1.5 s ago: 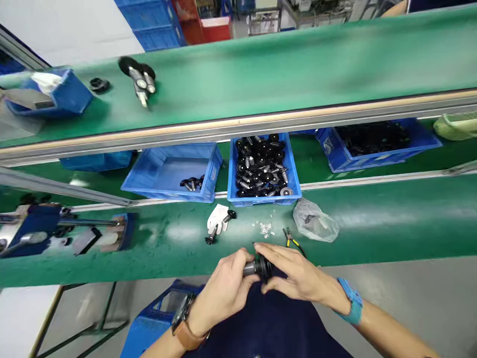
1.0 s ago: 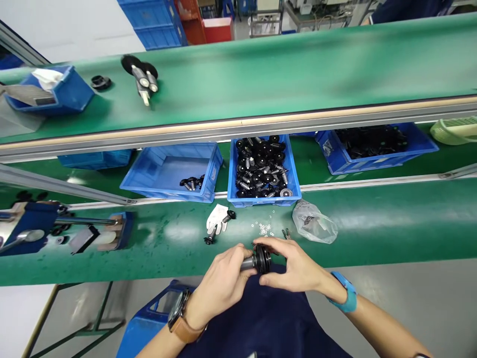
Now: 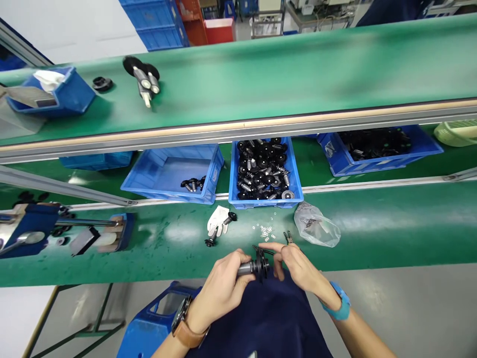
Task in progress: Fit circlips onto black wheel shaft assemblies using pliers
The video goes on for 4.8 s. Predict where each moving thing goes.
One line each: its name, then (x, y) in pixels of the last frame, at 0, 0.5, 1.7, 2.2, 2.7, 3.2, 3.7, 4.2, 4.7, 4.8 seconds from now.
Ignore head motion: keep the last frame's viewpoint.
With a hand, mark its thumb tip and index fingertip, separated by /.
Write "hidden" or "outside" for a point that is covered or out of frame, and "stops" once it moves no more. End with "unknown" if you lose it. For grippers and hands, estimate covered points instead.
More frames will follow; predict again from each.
black wheel shaft assembly: (256, 266) (182, 188) hidden hidden hidden hidden hidden hidden hidden hidden
black wheel shaft assembly: hidden hidden hidden (265, 192) (260, 187) (274, 193) (259, 232) (257, 252) (246, 262) (244, 259)
left hand: (246, 272)/(248, 266) (187, 188)/(190, 196) (224, 225)/(224, 221) (260, 201)/(263, 186) (262, 193)/(260, 182) (250, 183)/(245, 180) (254, 238)/(255, 233) (251, 256)/(252, 250) (249, 267)/(247, 268) (246, 263)/(247, 263)
right hand: (279, 249)/(257, 242) (256, 247)/(249, 244) (266, 180)/(267, 180) (263, 190)/(263, 190) (266, 183)/(263, 184) (282, 186)/(277, 191) (285, 235)/(272, 207) (279, 256)/(268, 224) (259, 252)/(256, 250) (265, 243)/(266, 242)

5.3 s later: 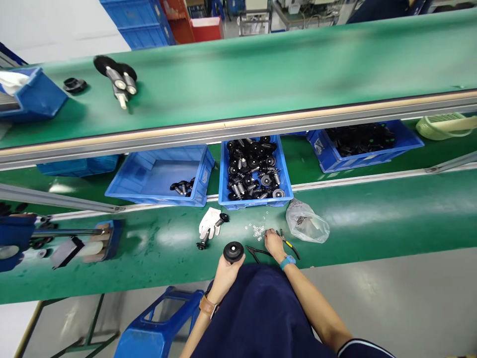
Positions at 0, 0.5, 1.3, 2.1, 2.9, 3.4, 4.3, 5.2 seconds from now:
black wheel shaft assembly: (233, 252) (235, 249) (235, 247) (239, 241) (226, 242) (224, 243) (227, 247) (229, 247)
black-handled pliers: (256, 253) (256, 253) (256, 253) hidden (253, 251) (265, 245) (261, 252) (261, 251)
small silver circlip: hidden hidden hidden (251, 242) (241, 242) (241, 243) (244, 249) (245, 250)
left hand: (247, 253)/(240, 259) (250, 247)/(242, 261) (250, 246)/(242, 260) (254, 239)/(247, 251) (242, 239)/(234, 253) (242, 240)/(233, 253) (246, 247)/(235, 259) (246, 248)/(237, 259)
right hand: (260, 237)/(263, 233) (259, 238)/(262, 233) (257, 236)/(259, 233) (253, 244)/(250, 249) (251, 253)/(252, 247) (261, 250)/(259, 245) (262, 256)/(258, 249) (263, 256)/(258, 246)

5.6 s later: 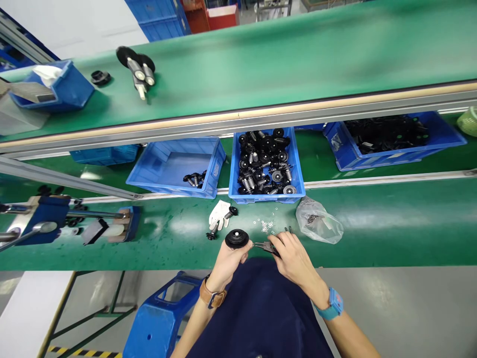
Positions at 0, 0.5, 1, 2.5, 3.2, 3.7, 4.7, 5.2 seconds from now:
black-handled pliers: (268, 247) (266, 252) (265, 251) (264, 253) (265, 254) (264, 254) (264, 248) (260, 253)
small silver circlip: (253, 244) (245, 247) (245, 245) (244, 246) (244, 246) (244, 245) (244, 240) (242, 241)
left hand: (253, 240)/(246, 249) (248, 247)/(252, 243) (247, 247)/(250, 241) (245, 245)/(249, 244) (246, 246)/(248, 242) (245, 246)/(249, 243) (242, 243)/(248, 237) (239, 244)/(246, 236)
right hand: (276, 249)/(268, 239) (272, 255)/(267, 245) (273, 255)/(266, 244) (279, 257)/(269, 246) (282, 257)/(270, 248) (282, 255)/(270, 246) (272, 253)/(267, 239) (269, 258)/(266, 245)

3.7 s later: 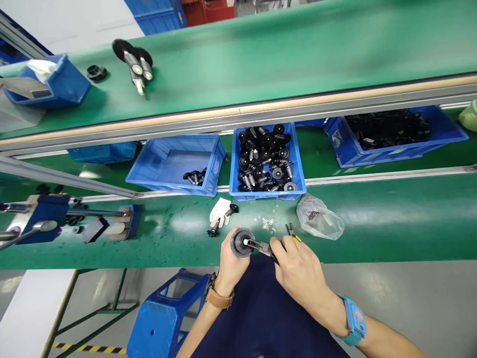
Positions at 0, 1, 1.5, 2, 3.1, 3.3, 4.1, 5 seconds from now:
black-handled pliers: (266, 250) (266, 244) (261, 249) (254, 253) (259, 249) (259, 250) (258, 245) (316, 241)
small silver circlip: (246, 242) (245, 237) (244, 237) (238, 239) (242, 237) (242, 238) (241, 233) (243, 233)
right hand: (283, 251)/(271, 242) (274, 249)/(268, 235) (270, 254)/(267, 241) (267, 260)/(262, 248) (273, 255)/(267, 249) (273, 257)/(267, 252) (263, 249)/(263, 238) (287, 241)/(291, 238)

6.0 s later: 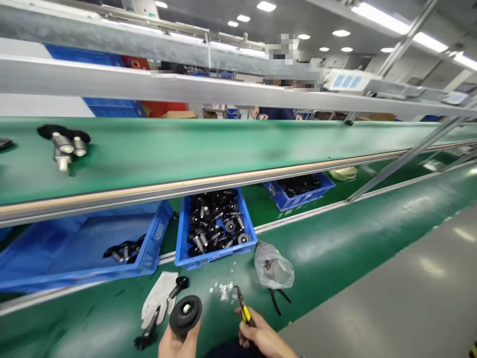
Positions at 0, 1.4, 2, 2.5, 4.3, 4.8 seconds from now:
black wheel shaft assembly: (186, 314) (202, 304) (187, 327) (186, 330) (163, 317) (121, 259)
yellow-handled pliers: (245, 311) (238, 323) (221, 337) (222, 340) hidden (251, 299)
left hand: (199, 308)/(192, 307) (196, 312)/(204, 299) (191, 326)/(197, 314) (188, 332)/(196, 315) (178, 312)/(172, 315) (108, 255)/(112, 253)
right hand: (238, 323)/(236, 314) (234, 338)/(234, 307) (224, 347)/(220, 320) (224, 351)/(220, 327) unknown

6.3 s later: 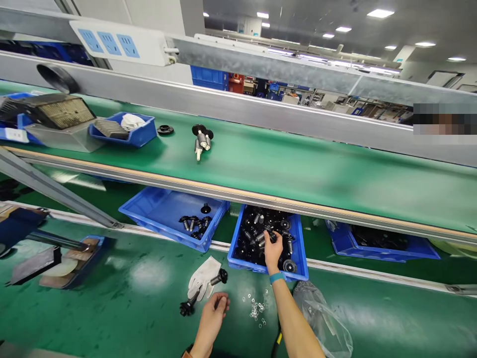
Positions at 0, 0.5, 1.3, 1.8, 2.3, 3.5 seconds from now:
black wheel shaft assembly: (271, 236) (265, 247) (268, 246) (267, 263) (220, 333) (233, 337)
left hand: (229, 294)/(229, 298) (258, 248)/(259, 246) (254, 246)/(251, 245) (261, 273)/(263, 263) (236, 338)/(226, 343) (247, 342)/(236, 355)
right hand: (268, 231)/(271, 231) (260, 247)/(265, 242) (270, 240)/(272, 238) (260, 257)/(264, 253) (259, 327)/(260, 326) (252, 307)/(256, 300)

